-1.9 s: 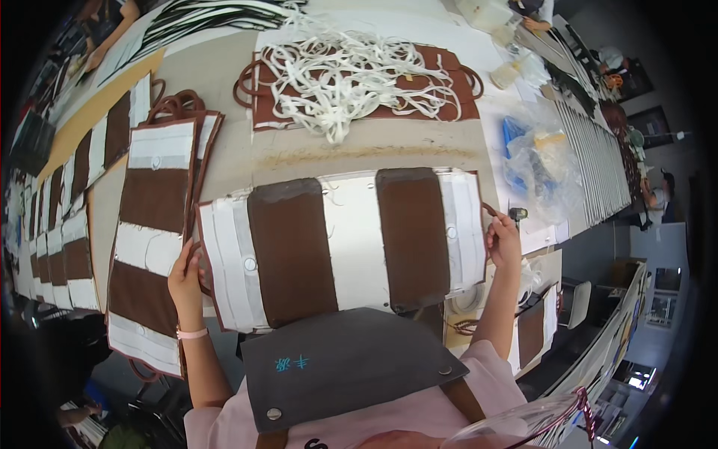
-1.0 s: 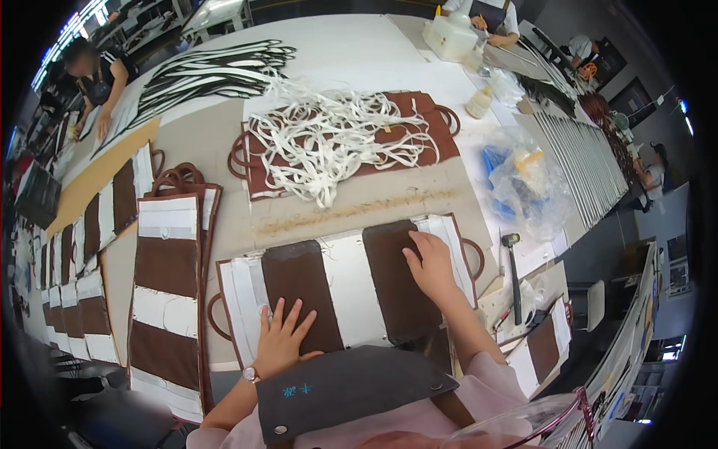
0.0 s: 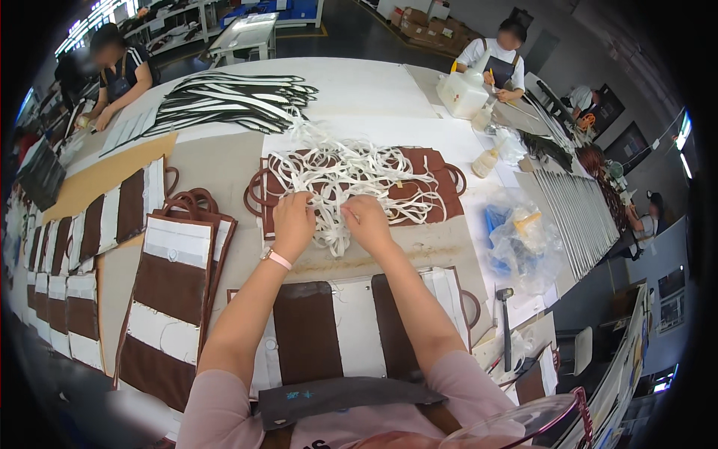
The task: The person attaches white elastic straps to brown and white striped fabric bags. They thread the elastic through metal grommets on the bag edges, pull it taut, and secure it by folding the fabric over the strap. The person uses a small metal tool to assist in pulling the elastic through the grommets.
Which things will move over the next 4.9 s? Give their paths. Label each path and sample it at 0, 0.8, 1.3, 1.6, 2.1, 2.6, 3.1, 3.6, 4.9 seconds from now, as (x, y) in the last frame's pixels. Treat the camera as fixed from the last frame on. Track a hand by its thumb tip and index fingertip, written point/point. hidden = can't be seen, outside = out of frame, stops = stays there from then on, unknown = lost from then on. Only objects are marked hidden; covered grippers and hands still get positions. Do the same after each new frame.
white elastic strap: hidden hidden hidden hidden hidden (352, 195) (425, 190) (562, 274) (485, 272)
tangled pile of white straps: (342, 180) (344, 177) (345, 177) (342, 179) (341, 175) (333, 173) (344, 175) (363, 167) (325, 179)
left hand: (308, 209)/(308, 198) (321, 232)/(316, 215) (329, 226)/(326, 210) (326, 232)/(322, 222) (327, 232)/(322, 211) (323, 230)/(324, 206) (347, 210)/(333, 197) (346, 186)/(333, 187) (414, 280)/(422, 294)
right hand: (344, 211)/(345, 206) (325, 217)/(333, 215) (334, 210)/(338, 211) (333, 203)/(337, 205) (335, 212)/(334, 214) (369, 169)/(365, 179) (472, 216)/(463, 208) (636, 339)/(634, 335) (599, 272)/(595, 266)

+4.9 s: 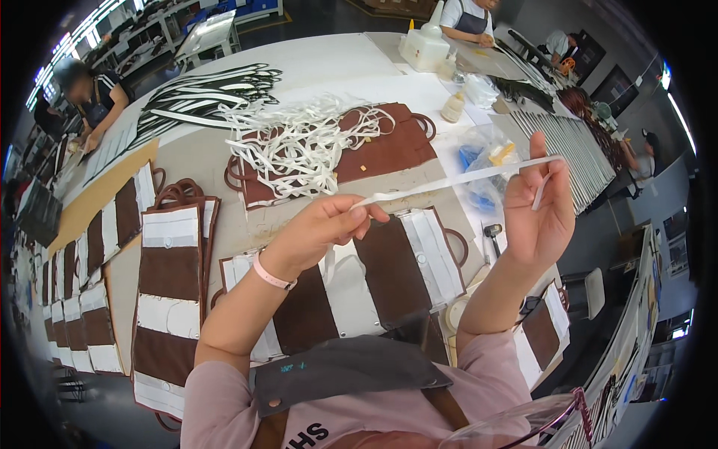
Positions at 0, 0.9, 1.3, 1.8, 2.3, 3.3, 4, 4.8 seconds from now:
white elastic strap: (432, 185) (342, 231) (350, 250) (394, 267) (435, 295) (330, 299) (347, 270) (347, 300)
white backing strip: hidden hidden hidden (259, 290) (255, 126) hidden hidden hidden
left hand: (364, 206)/(381, 223) (328, 241)/(337, 235) (348, 262)/(353, 241) (265, 237)/(273, 239) (270, 79)/(273, 74) (250, 324)/(249, 325) (265, 306)/(262, 306) (255, 338)/(252, 342)
right hand: (566, 173)/(557, 164) (410, 229)/(388, 208) (346, 274)/(342, 259) (402, 226)/(395, 228) (481, 239)/(464, 246) (409, 276)/(414, 276) (441, 239)/(439, 222) (440, 259)/(435, 255)

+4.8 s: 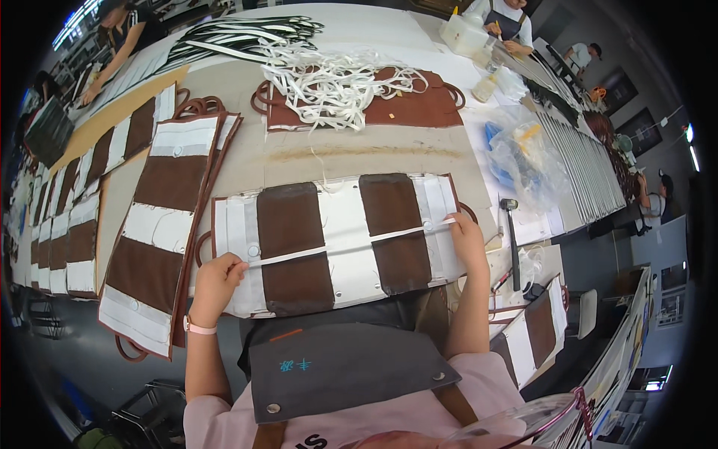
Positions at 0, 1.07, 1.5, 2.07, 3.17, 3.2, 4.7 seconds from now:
white elastic strap: (350, 245) (373, 259) (373, 259) (366, 252) (381, 257) (380, 257) (391, 253)
left hand: (243, 266)/(239, 271) (288, 309)/(276, 261) (289, 319)/(280, 264) (297, 319)/(300, 267) (296, 321)/(311, 286) (296, 323)/(312, 290) (289, 269)/(293, 234)
right hand: (452, 222)/(446, 218) (473, 222)/(478, 197) (438, 195)/(440, 192) (350, 256)/(347, 239) (346, 251)/(343, 238) (345, 251)/(342, 238) (360, 245)/(348, 227)

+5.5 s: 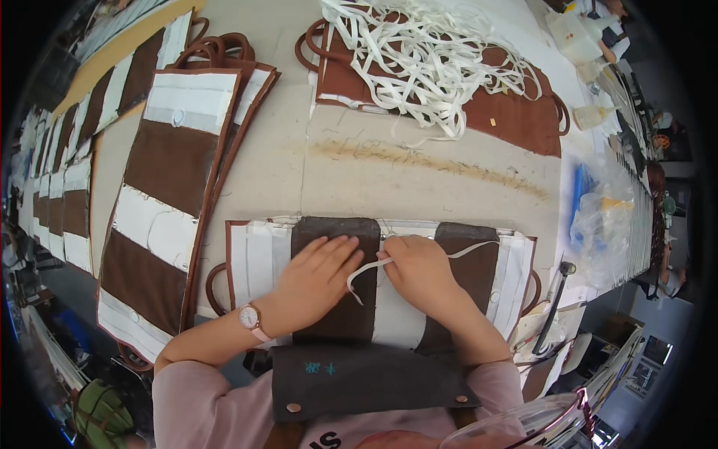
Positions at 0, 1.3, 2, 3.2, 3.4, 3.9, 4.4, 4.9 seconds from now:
white elastic strap: (415, 256) (404, 254) (404, 253) (404, 252) (406, 252) (409, 251) (399, 275) (394, 269)
left hand: (348, 289)/(363, 254) (317, 210)/(323, 202) (321, 223)/(330, 213) (331, 233)/(356, 223) (326, 241)/(351, 234) (334, 278)/(343, 243) (316, 290)/(330, 277) (264, 266)/(271, 259)
right hand: (384, 256)/(391, 253) (352, 275)/(353, 260) (349, 279)/(351, 261) (348, 280)/(351, 261) (349, 280)/(354, 261) (352, 275)/(355, 256) (371, 292)/(376, 264) (453, 273)/(458, 270)

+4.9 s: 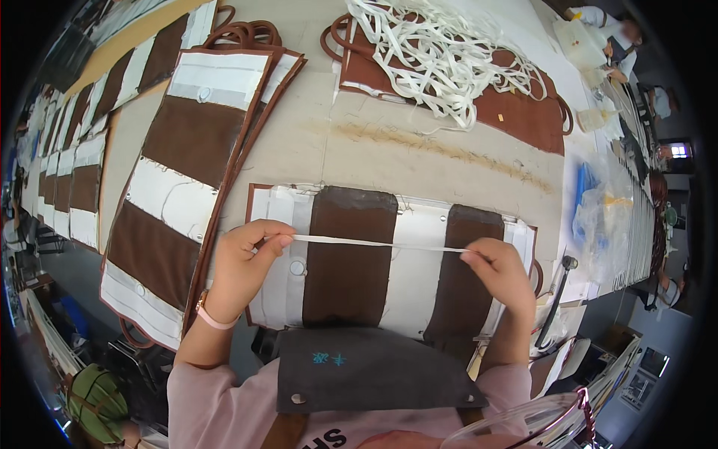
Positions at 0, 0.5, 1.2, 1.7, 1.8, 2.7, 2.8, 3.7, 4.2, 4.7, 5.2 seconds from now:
white elastic strap: (409, 247) (394, 228) (383, 209) (386, 214) (386, 215) (389, 212) (389, 213) (388, 212) (388, 211) (390, 213) (394, 215)
left hand: (284, 237)/(290, 232) (299, 234)/(314, 224) (309, 247)/(302, 208) (307, 249)/(295, 207) (308, 250)/(296, 207) (307, 249)/(302, 205) (306, 248)/(301, 204) (305, 250)/(300, 203) (308, 250)/(299, 204) (307, 244)/(298, 204) (310, 245)/(304, 199)
right hand: (464, 257)/(468, 255) (380, 246)/(377, 212) (311, 201)/(319, 206) (312, 195)/(325, 199) (312, 196)/(326, 201) (311, 197)/(323, 201) (310, 198)/(321, 201) (309, 200)/(320, 201) (309, 198)/(321, 202) (334, 205)/(347, 208) (334, 201)/(345, 205)

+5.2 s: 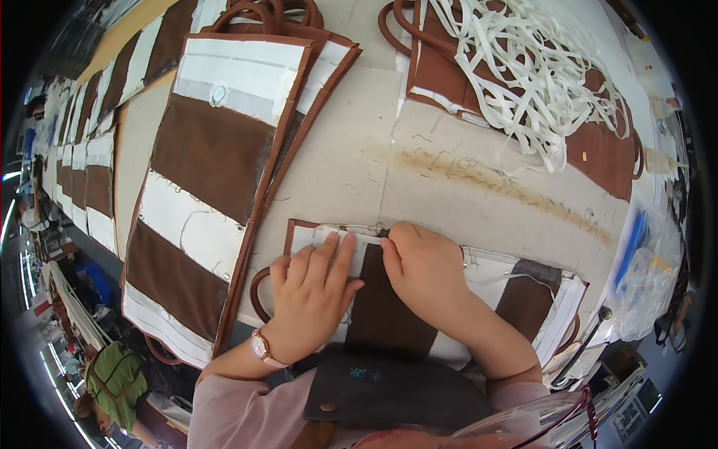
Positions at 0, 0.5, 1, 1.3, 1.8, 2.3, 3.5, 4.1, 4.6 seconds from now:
white elastic strap: (452, 267) (452, 267) (454, 266) (449, 277) (453, 255) (453, 255) (452, 254) (469, 262) (477, 272)
left hand: (353, 284)/(349, 237) (354, 280)/(360, 236) (369, 295)/(364, 245) (367, 293)/(360, 242) (371, 294)/(385, 247) (371, 297)/(371, 250) (372, 287)/(383, 242) (395, 305)/(408, 243) unknown
right hand: (385, 242)/(398, 247) (382, 251)/(390, 244) (447, 264)/(455, 267) (445, 277)/(455, 281) (446, 251)/(458, 260) (448, 253)/(459, 262) (443, 252)/(454, 257) (499, 266)/(504, 270) (496, 284)/(506, 288)

